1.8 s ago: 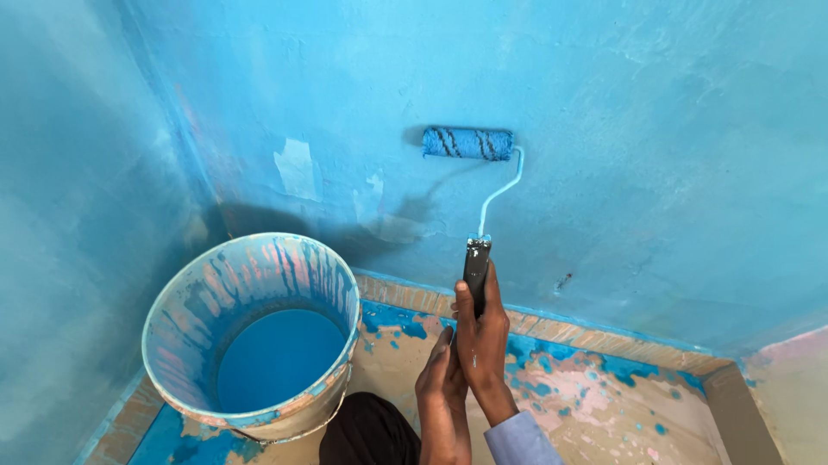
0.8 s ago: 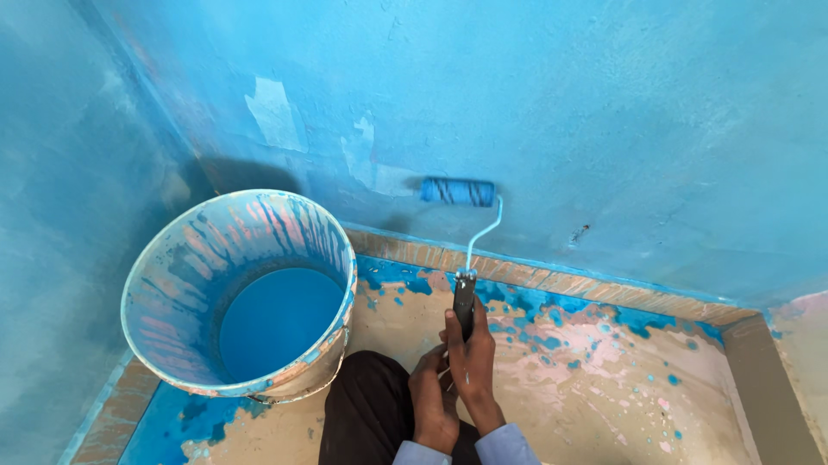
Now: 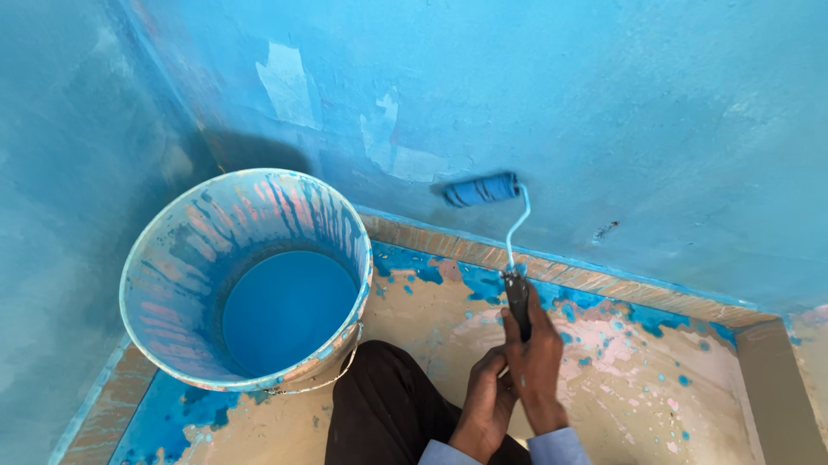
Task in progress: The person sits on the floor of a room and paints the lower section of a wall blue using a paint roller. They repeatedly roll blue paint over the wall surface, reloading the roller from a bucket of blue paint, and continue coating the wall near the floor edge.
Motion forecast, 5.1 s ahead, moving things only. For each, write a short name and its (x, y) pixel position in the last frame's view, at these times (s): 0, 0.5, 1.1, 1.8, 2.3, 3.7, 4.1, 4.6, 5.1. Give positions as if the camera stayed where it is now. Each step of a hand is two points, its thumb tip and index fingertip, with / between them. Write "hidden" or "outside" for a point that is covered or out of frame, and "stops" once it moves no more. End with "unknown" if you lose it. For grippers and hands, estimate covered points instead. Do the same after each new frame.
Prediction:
small blue paint roller with black handle: (511, 234) (416, 173) (411, 205) (485, 238) (389, 216) (577, 284) (579, 285) (571, 288) (570, 293)
left hand: (503, 352)/(518, 347) (446, 316)/(473, 302) (458, 313)/(504, 303) (510, 327)/(563, 336) (443, 314)/(471, 297) (535, 387)/(546, 382) (541, 390)/(553, 387) (535, 396)/(546, 390) (527, 393)/(533, 396)
right hand: (505, 312)/(529, 283) (448, 259)/(466, 220) (459, 268)/(463, 230) (531, 303)/(535, 265) (441, 276)/(446, 242) (557, 353)/(555, 338) (560, 354)/(564, 334) (552, 360)/(559, 341) (547, 361)/(552, 348)

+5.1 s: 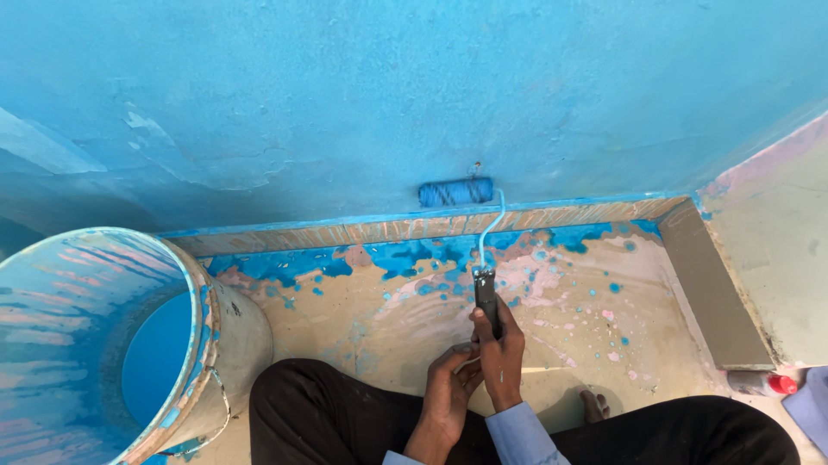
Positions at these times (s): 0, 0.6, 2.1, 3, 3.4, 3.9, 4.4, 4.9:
small blue paint roller with black handle: (483, 238) (507, 232) (581, 210) (566, 225) (575, 209) (561, 219) (544, 225) (589, 216)
left hand: (465, 351)/(473, 351) (488, 361)/(505, 347) (596, 387)/(583, 328) (584, 395)/(565, 338) (576, 382)/(560, 326) (558, 381)/(558, 342) (527, 368)/(524, 347) (562, 363)/(555, 355)
right hand: (477, 314)/(483, 297) (503, 310)/(504, 295) (577, 294)/(583, 272) (564, 304)/(568, 284) (563, 289)/(569, 263) (553, 294)/(558, 277) (540, 295)/(524, 291) (591, 283)/(563, 290)

